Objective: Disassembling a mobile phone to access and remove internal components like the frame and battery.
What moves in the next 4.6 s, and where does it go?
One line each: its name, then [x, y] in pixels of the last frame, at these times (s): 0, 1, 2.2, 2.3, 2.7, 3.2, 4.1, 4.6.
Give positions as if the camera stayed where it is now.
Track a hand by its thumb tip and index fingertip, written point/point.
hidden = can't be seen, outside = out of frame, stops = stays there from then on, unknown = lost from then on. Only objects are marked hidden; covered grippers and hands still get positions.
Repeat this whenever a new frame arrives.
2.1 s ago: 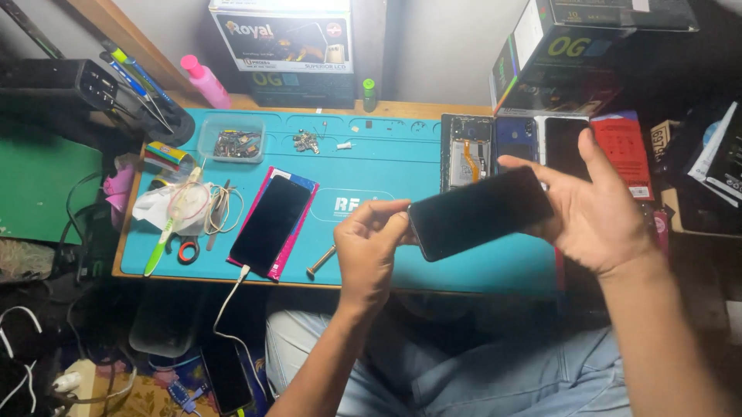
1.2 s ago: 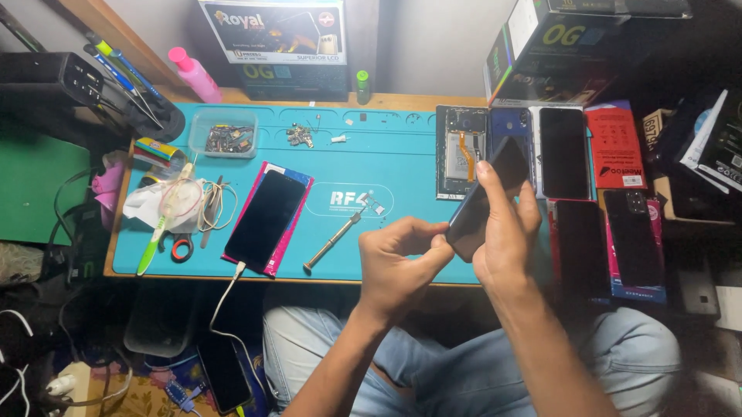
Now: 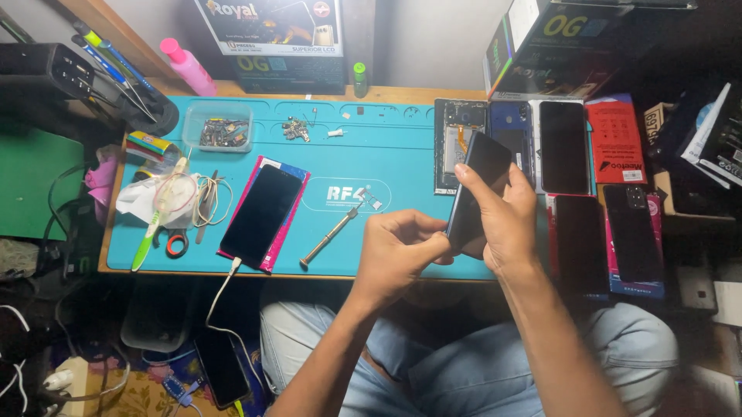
smartphone with exposed battery: [479, 193] [502, 200] [494, 197] [493, 198] [494, 195] [495, 193] [496, 194] [504, 198]
metal precision screwdriver: [332, 234] [375, 210] hidden hidden hidden hidden hidden [407, 229]
left hand: [448, 240]/[449, 227] [358, 225]/[362, 214] [498, 273]/[474, 291] [495, 281]/[493, 255] [494, 262]/[457, 281] [493, 257]/[456, 283] [488, 257]/[483, 268] [407, 250]/[409, 213]
right hand: [459, 163]/[483, 155] [531, 146]/[435, 154] [508, 146]/[448, 156] [507, 148]/[449, 157] [506, 144]/[450, 157] [507, 141]/[452, 155] [512, 140]/[453, 157] [523, 146]/[459, 164]

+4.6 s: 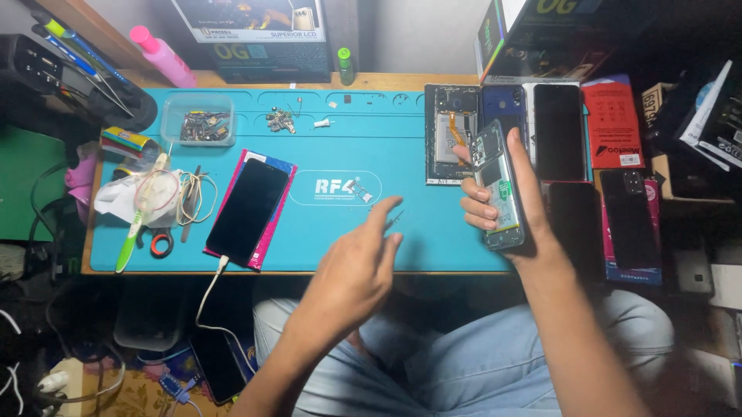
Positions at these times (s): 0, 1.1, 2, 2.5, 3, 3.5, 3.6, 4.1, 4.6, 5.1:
smartphone with exposed battery: [496, 185] [493, 190] [493, 192] [495, 191] [494, 194] [484, 192] [484, 193] [475, 211] [483, 189] [475, 182]
metal precision screwdriver: [391, 222] [298, 237] [318, 222] [329, 213] [317, 222] [300, 233] stops
left hand: [395, 242]/[397, 203] [345, 213]/[345, 201] [360, 208]/[368, 209] [326, 214]/[338, 191] [323, 224]/[323, 204] [424, 244]/[425, 226] [460, 251]/[464, 225] [454, 236]/[467, 210] [455, 235]/[458, 224] [449, 233]/[450, 219]
right hand: [515, 131]/[450, 151] [517, 138]/[471, 152] [514, 140]/[469, 153] [516, 141]/[471, 154] [515, 141]/[470, 156] [509, 139]/[469, 156] [509, 140]/[473, 155] [501, 157]/[477, 178] [511, 135]/[508, 157] [484, 136]/[495, 141]

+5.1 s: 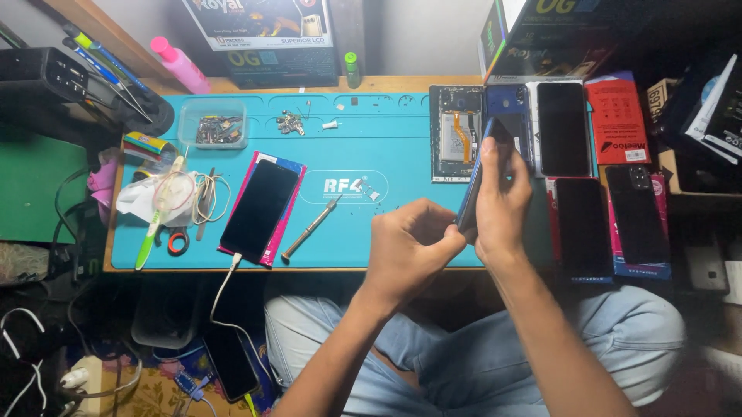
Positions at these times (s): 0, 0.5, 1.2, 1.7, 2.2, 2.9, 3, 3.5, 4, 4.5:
smartphone with exposed battery: [479, 181] [466, 191] [449, 206] [489, 195] [497, 197] [497, 200] [496, 199] [477, 196] [477, 199] [481, 200]
left hand: [454, 230]/[455, 217] [448, 207]/[449, 193] [422, 173]/[428, 157] [473, 247]/[476, 221] [480, 256]/[487, 236] [488, 268]/[489, 241] [483, 265]/[487, 243] [468, 254]/[468, 237] [462, 260]/[466, 237] [465, 258]/[472, 235]
right hand: [487, 135]/[498, 140] [462, 159]/[472, 149] [439, 173]/[441, 148] [508, 153]/[480, 160] [521, 153]/[480, 160] [526, 158]/[469, 163] [527, 159]/[469, 167] [483, 205]/[456, 187] [504, 201]/[458, 188] [513, 195]/[462, 187]

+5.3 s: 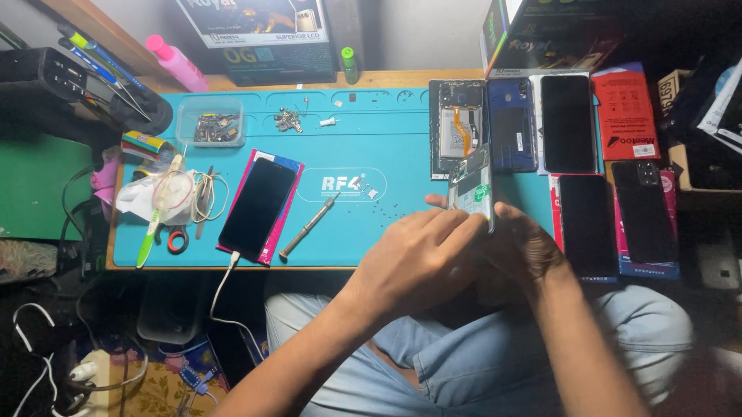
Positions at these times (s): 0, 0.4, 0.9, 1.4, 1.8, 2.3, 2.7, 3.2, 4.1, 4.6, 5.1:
smartphone with exposed battery: [472, 195] [474, 197] [477, 194] [472, 193] [480, 176] [490, 174] [500, 183] [476, 202] [489, 195] [480, 199] [507, 164]
left hand: [473, 251]/[481, 219] [475, 263]/[487, 225] [476, 253]/[487, 222] [476, 260]/[481, 226] [467, 204]/[478, 165] [487, 209]/[488, 175] [496, 180]/[501, 160] [500, 164]/[502, 157] [479, 199]/[458, 152] [439, 155]/[441, 161] [454, 160]/[453, 165]
right hand: [493, 213]/[449, 196] [495, 195]/[442, 188] [501, 205]/[439, 192] [497, 225]/[455, 178] [449, 219]/[499, 150] [426, 226]/[507, 136] [443, 234]/[490, 158] [422, 231]/[445, 186] [509, 200]/[489, 202] [527, 170]/[478, 187] [541, 174]/[521, 136]

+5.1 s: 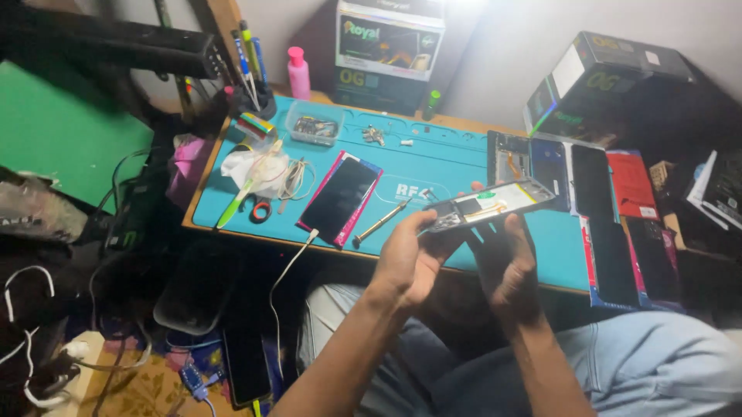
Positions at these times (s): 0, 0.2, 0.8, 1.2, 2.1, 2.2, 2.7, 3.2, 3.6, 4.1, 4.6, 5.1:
smartphone with exposed battery: [487, 206] [506, 201] [470, 223] [450, 216] [463, 214] [464, 214] [472, 215] [473, 215] [458, 215] [419, 228] [422, 261] [434, 242]
phone's plastic inner frame: hidden hidden hidden hidden hidden hidden hidden hidden [458, 215] [419, 226] [422, 261] [432, 241]
left hand: [436, 203]/[441, 209] [446, 203]/[448, 220] [442, 259]/[441, 255] [427, 253]/[422, 254] [418, 257]/[408, 257] [419, 258]/[411, 258] [429, 262]/[421, 260] [445, 263]/[441, 256] [454, 266]/[405, 213] [384, 263]/[392, 213] [361, 262]/[411, 206] [443, 304]/[408, 203]
right hand: [513, 212]/[501, 182] [539, 202]/[508, 187] [472, 224]/[475, 204] [439, 219]/[455, 205] [473, 210]/[480, 193] [473, 210]/[481, 195] [487, 207]/[474, 194] [492, 203]/[463, 198] [484, 204]/[445, 193] [518, 197]/[430, 202] [444, 237]/[403, 249] [462, 235]/[430, 235]

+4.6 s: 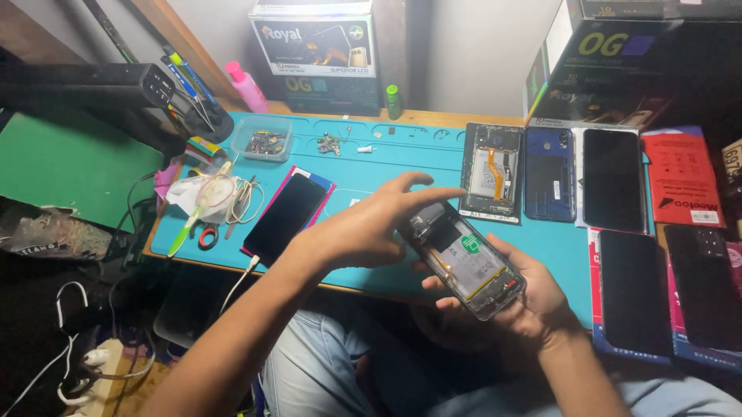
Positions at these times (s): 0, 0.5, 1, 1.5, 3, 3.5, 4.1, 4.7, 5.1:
smartphone with exposed battery: [461, 257] [479, 238] [480, 237] [478, 237] [479, 243] [477, 248] [477, 249] [489, 259] [490, 266]
phone's plastic inner frame: [461, 257] [476, 237] [478, 235] [475, 236] [468, 244] [467, 249] [467, 252] [460, 272] [470, 274]
left hand: [391, 248]/[462, 192] [486, 311]/[467, 189] [497, 311]/[474, 197] [468, 242]/[456, 216] [444, 222]/[447, 215] [450, 216]/[449, 220] [459, 223]/[455, 218] [471, 229]/[466, 224] [474, 241]/[476, 220]
right hand: [488, 233]/[436, 240] [505, 234]/[466, 229] [510, 226]/[461, 222] [499, 227]/[455, 235] [487, 241]/[452, 235] [490, 244]/[454, 234] [485, 248]/[459, 221] [494, 238]/[461, 234] [485, 224]/[462, 243]

